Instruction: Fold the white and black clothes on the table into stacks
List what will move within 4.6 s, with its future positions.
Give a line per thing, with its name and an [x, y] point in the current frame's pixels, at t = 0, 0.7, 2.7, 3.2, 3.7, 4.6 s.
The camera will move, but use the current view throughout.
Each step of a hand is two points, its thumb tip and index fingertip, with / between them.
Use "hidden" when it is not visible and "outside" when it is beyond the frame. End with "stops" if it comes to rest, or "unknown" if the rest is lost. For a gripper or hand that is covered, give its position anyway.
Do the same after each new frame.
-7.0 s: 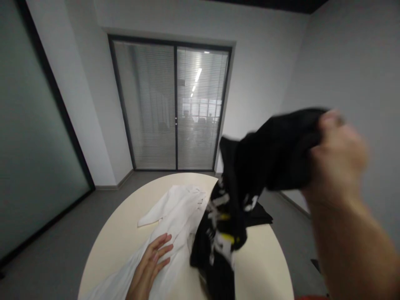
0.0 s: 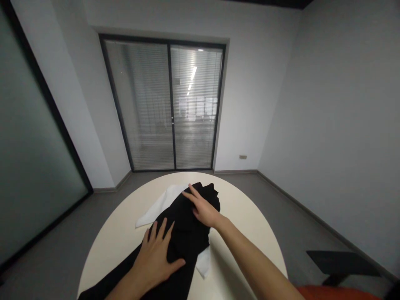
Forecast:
black T-shirt with pink lettering: [176, 238] [173, 238] [170, 234] [137, 224] [132, 226] [122, 232]
white shirt: [159, 208] [167, 199] [204, 224] [167, 212] [144, 234] outside
left hand: [180, 259]/[174, 225] [172, 212]/[164, 203] unknown
right hand: [193, 212]/[186, 191] [198, 223]/[213, 213] [172, 266]/[182, 230] [164, 226]/[165, 210] [211, 221]/[209, 213] [198, 226]/[202, 211]

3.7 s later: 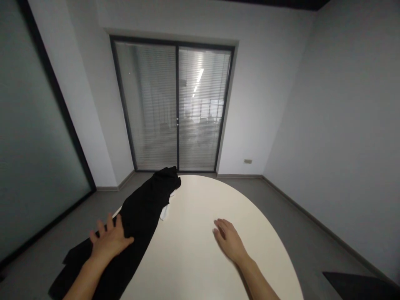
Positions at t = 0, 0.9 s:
black T-shirt with pink lettering: [133, 231] [122, 237]
white shirt: [146, 239] outside
right hand: [216, 230]/[214, 221] [202, 234]/[206, 217]

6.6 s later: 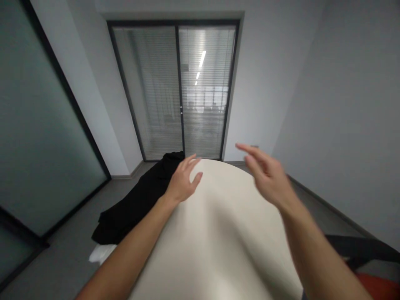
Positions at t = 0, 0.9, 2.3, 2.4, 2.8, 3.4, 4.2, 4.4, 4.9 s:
black T-shirt with pink lettering: [134, 204] [134, 204] [143, 206] [144, 206] [153, 199] [168, 206] [204, 195] [202, 196] [201, 192]
right hand: [233, 166]/[229, 157] [210, 204]/[213, 191] unknown

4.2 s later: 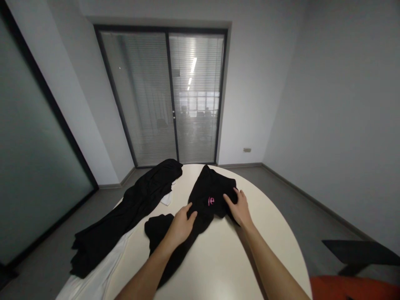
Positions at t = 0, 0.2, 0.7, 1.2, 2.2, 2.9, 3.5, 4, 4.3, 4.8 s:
black T-shirt with pink lettering: [201, 208] [199, 209] [197, 205] [196, 204] [203, 194] [200, 199] [200, 201] [208, 215] stops
left hand: [194, 211]/[193, 204] [187, 203]/[186, 196] [171, 200]/[162, 190] [158, 198]/[157, 192] [166, 197]/[168, 193] [138, 193]/[139, 189] [133, 191]/[139, 190] [192, 223]/[194, 213] [187, 227]/[190, 225] [186, 216]/[189, 218]

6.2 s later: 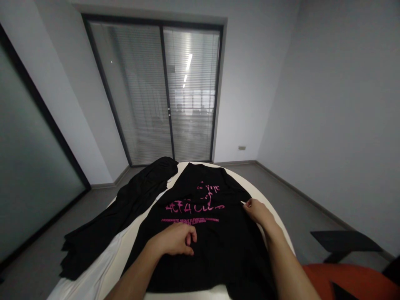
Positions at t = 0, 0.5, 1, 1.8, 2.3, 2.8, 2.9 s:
left hand: [190, 257]/[196, 245] [199, 245]/[202, 229] unknown
right hand: [243, 206]/[245, 209] [245, 194]/[248, 197] [237, 183]/[245, 174] [222, 190]/[224, 185] [244, 201]/[249, 202] [246, 197]/[246, 194] [247, 196]/[246, 195]

